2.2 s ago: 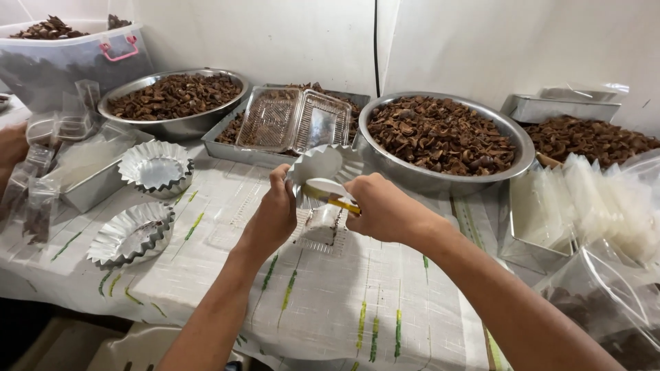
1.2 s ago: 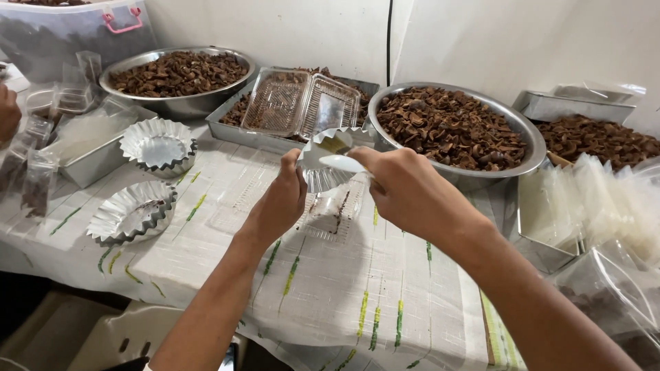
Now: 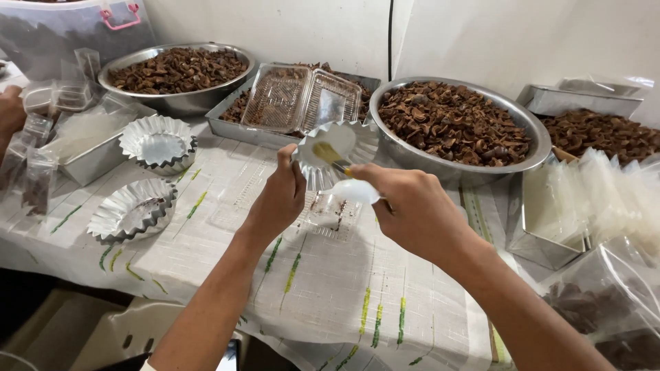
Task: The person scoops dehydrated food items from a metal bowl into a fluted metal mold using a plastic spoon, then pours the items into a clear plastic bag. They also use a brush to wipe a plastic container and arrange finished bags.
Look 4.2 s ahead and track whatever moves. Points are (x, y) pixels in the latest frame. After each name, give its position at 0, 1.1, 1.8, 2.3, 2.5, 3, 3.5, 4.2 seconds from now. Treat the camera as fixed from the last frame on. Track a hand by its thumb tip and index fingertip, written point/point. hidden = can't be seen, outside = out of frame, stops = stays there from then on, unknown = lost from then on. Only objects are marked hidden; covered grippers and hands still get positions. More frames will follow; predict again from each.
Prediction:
fluted metal mold: (335, 154) (336, 156) (324, 148) (322, 150) (327, 150) (324, 149) (320, 147) (321, 145)
yellow-handled brush: (336, 161) (332, 165) (337, 176) (340, 136) (326, 136) (343, 152) (344, 150) (334, 168)
white plastic spoon: (359, 192) (336, 191) (321, 188) (323, 163) (313, 175) (327, 175) (325, 176) (329, 181)
left hand: (299, 168)/(301, 152) (297, 171)/(299, 148) (290, 169)/(290, 148) (289, 166)/(288, 144) (296, 170)/(297, 144) (292, 167)/(293, 142) (285, 167)/(285, 143) (283, 162)/(286, 136)
right hand: (379, 200)/(354, 177) (368, 197)/(351, 191) (372, 200)/(357, 199) (373, 177)/(357, 171) (352, 180)/(332, 161) (364, 195)/(353, 186) (362, 198)/(351, 187) (355, 202)/(348, 194)

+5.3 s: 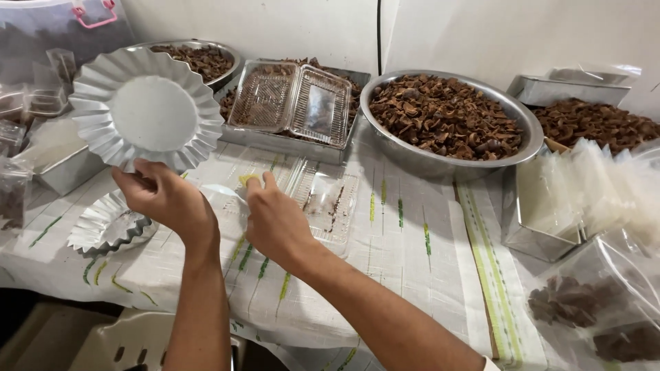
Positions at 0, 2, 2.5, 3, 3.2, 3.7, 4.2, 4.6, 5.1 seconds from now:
fluted metal mold: (147, 111) (407, 206) (409, 206) (408, 203) (416, 199) (417, 209) (418, 203) (419, 199) (418, 206)
yellow-handled brush: (251, 181) (257, 204) stops
white plastic spoon: (227, 195) hidden hidden hidden (486, 269) (532, 134) (520, 140) (505, 143) (480, 143)
left hand: (140, 163)/(146, 156) (381, 193)/(382, 192) (377, 189)/(376, 193) (382, 195)/(380, 199) (385, 190)/(388, 199) (388, 194)/(389, 204) (387, 188)/(384, 201) (383, 181)/(387, 190) (383, 183)/(387, 194)

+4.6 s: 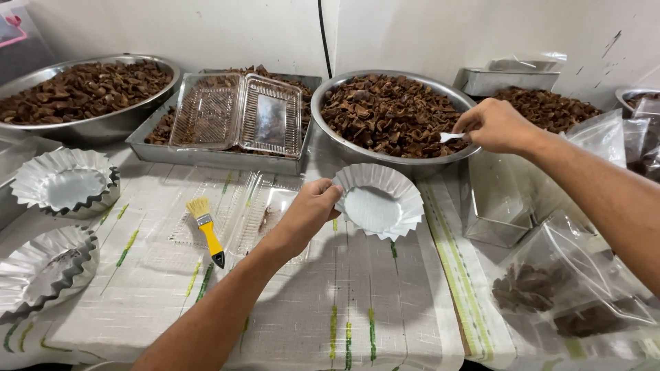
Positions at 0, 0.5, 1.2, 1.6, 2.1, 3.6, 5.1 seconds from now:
white plastic spoon: (453, 136) (429, 138) (417, 169) (420, 147) (422, 152) (404, 142) (409, 146)
right hand: (466, 140)/(453, 136) (432, 140)/(421, 133) (436, 173)/(416, 167) (445, 149)/(419, 148) (434, 143)/(424, 145) (411, 144)/(401, 138) (445, 142)/(427, 149)

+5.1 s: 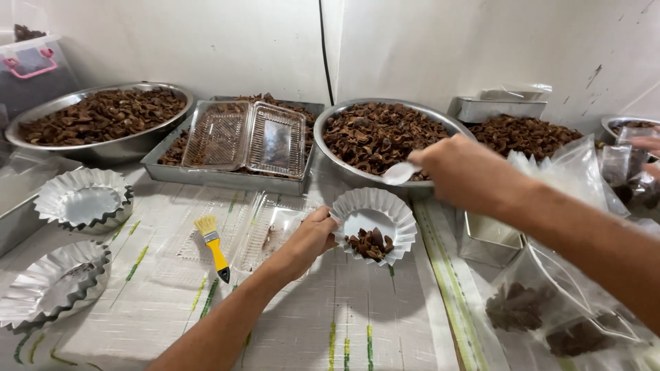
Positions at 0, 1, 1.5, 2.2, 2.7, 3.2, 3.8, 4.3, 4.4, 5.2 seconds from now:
fluted metal mold: (372, 226) (373, 227) (376, 229) (377, 229) (379, 225) (391, 223) (379, 224) (375, 226) stops
white plastic spoon: (403, 172) (440, 171) (433, 170) (428, 178) (419, 176) (415, 177) (418, 168) (436, 170) (434, 174) (421, 176)
left hand: (338, 222)/(346, 219) (339, 223)/(347, 220) (340, 223)/(348, 222) (340, 222)/(348, 220) (341, 219)/(349, 218) (353, 215)/(358, 217) (346, 217)/(353, 220) (341, 217)/(347, 218) stops
right hand: (436, 169)/(420, 175) (456, 167)/(438, 169) (446, 166)/(432, 168) (432, 177)/(421, 179) (423, 175)/(410, 177) (430, 179)/(415, 181) (440, 164)/(431, 171) (452, 160)/(447, 164) (447, 164)/(442, 169) (434, 169)/(425, 176)

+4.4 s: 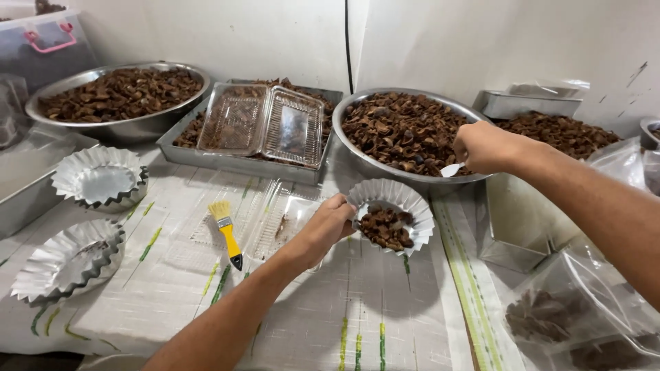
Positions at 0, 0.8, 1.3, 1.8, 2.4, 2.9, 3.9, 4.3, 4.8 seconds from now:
fluted metal mold: (390, 216) (388, 219) (389, 218) (392, 216) (393, 216) (392, 220) (389, 225) stops
white plastic spoon: (453, 169) (439, 171) (441, 167) (433, 163) (426, 153) (426, 172) (449, 151) (445, 170) (421, 166)
right hand: (468, 160)/(461, 164) (453, 163)/(443, 170) (453, 165)/(441, 167) (438, 167)/(426, 163) (436, 156)/(424, 150) (450, 171)/(432, 173) (487, 149)/(465, 156) (472, 160)/(459, 169) (432, 166)/(424, 167)

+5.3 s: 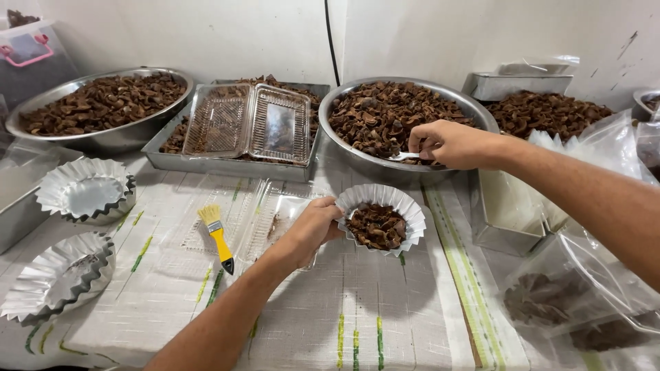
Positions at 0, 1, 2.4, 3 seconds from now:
fluted metal mold: (379, 220) (384, 222) (404, 271) (404, 271)
white plastic spoon: (405, 156) (413, 184) hidden hidden
clear plastic bag of dried pieces: (574, 291) (574, 291) (574, 291) (599, 292)
left hand: (348, 209)/(354, 210) (345, 216)/(352, 215) (368, 259)/(331, 234) (588, 340)/(501, 244)
right hand: (424, 154)/(416, 158) (442, 189)/(423, 192) unknown

